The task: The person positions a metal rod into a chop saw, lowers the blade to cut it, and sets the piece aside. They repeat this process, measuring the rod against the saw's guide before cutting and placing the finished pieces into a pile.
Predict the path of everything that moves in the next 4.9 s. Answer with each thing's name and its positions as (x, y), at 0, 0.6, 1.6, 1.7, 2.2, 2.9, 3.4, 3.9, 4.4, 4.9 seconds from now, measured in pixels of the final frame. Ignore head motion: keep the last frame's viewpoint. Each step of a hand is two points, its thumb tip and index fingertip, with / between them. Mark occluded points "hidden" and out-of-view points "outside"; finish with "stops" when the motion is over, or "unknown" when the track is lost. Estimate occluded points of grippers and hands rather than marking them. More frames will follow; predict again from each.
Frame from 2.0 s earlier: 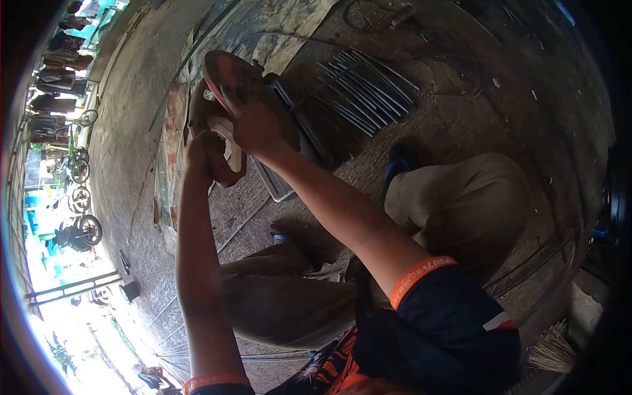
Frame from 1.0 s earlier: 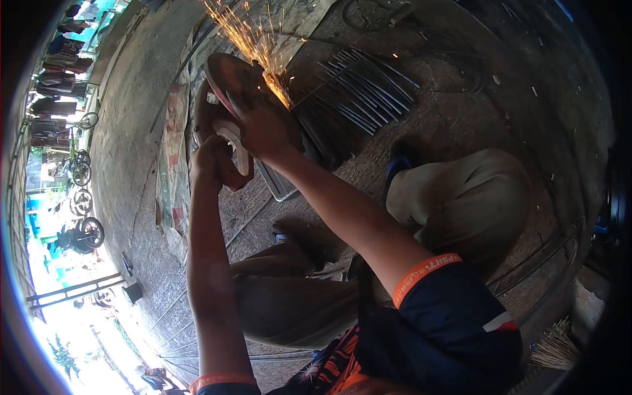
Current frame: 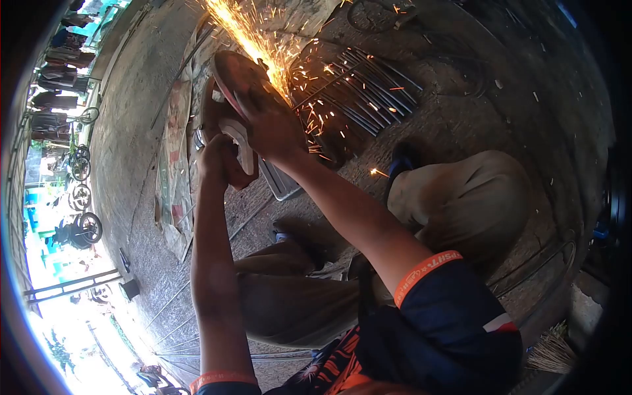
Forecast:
chop saw with red blade guard: (247, 101) (246, 101) (238, 106) (236, 107) (235, 109) (250, 104) (252, 104) (252, 104) (252, 104) (257, 107)
left hand: (224, 138)/(228, 141) (225, 140)/(228, 141) (227, 139)/(230, 143) (227, 139)/(229, 143) (228, 140)/(230, 142) (228, 142)/(230, 145) (227, 143)/(229, 145) (228, 143)/(232, 145) (229, 143)/(234, 147) (239, 152)/(242, 153)
right hand: (252, 125)/(243, 88) (252, 126)/(243, 90) (250, 127)/(242, 91) (250, 128)/(243, 92) (245, 128)/(243, 93) (255, 131)/(246, 96) (256, 130)/(247, 95) (255, 132)/(249, 98) (256, 132)/(250, 99) (262, 135)/(256, 104)

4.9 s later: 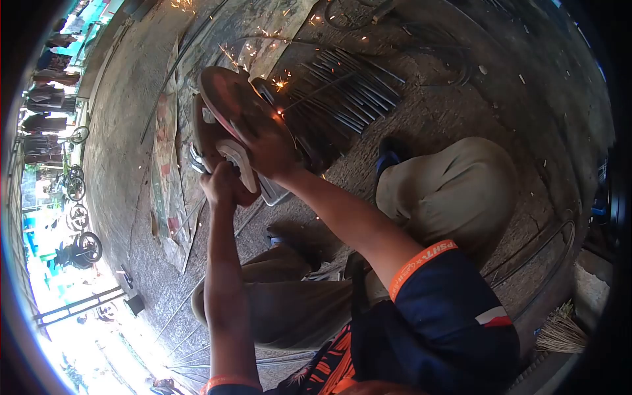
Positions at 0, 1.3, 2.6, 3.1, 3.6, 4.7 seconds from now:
chop saw with red blade guard: (237, 117) (212, 111) (205, 121) (207, 114) (213, 103) (212, 98)
short metal rod: (314, 93) (314, 93) (314, 93) (302, 95) (304, 85) (289, 95)
left hand: (224, 162)/(227, 163) (172, 116)/(180, 117) (171, 120)/(178, 120) (169, 122)/(180, 123) (170, 124)/(182, 124) (197, 114)/(186, 87)
right hand: (244, 144)/(235, 114) (314, 189)/(303, 197) (351, 161)/(349, 166) (322, 85)/(320, 80) (320, 86)/(320, 86) (302, 105)/(301, 102)

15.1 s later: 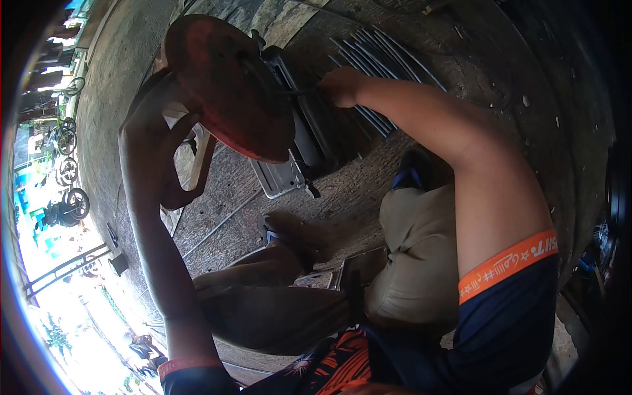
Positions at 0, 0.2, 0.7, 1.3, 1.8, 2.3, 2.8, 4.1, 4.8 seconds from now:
chop saw with red blade guard: (219, 94) (219, 94) (219, 94) (220, 94) (215, 96) (211, 107) stops
short metal rod: (309, 92) (309, 91) (309, 91) (309, 91) (320, 46) (146, 24) (102, 175) (99, 164) (107, 164)
left hand: (192, 117)/(183, 82) (191, 116)/(182, 84) (192, 117)/(182, 84) (193, 118)/(181, 82) (188, 118)/(169, 78) (134, 155)/(122, 124) (111, 161)/(121, 133) (88, 189)/(96, 154) (89, 192)/(102, 163)
right hand: (332, 96)/(327, 95) (325, 98)/(325, 95) (330, 97)/(326, 95) (332, 96)/(327, 95) (343, 58)/(337, 50) (206, 25)/outside (97, 184)/(77, 184) (95, 150)/(119, 136) (109, 183)/(123, 153)

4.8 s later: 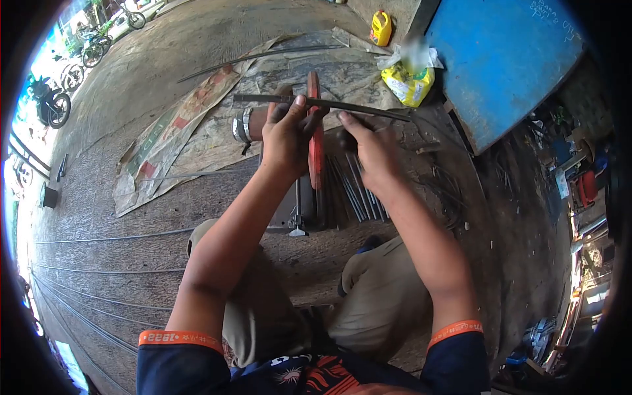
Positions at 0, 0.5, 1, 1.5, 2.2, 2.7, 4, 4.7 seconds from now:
short metal rod: (324, 104) (357, 101) (360, 174) (355, 169) (355, 172) hidden (338, 178) hidden
left hand: (298, 97)/(303, 98) (334, 124)/(332, 112) (304, 127)/(304, 114) (304, 126)/(301, 111) (302, 128)/(302, 117) (303, 130)/(303, 119) (290, 114)/(275, 101) (285, 116)/(273, 104)
right hand: (348, 113)/(345, 111) (371, 128)/(376, 114) (365, 191)/(368, 188) (357, 186)/(358, 184) (356, 188)/(358, 187) unknown

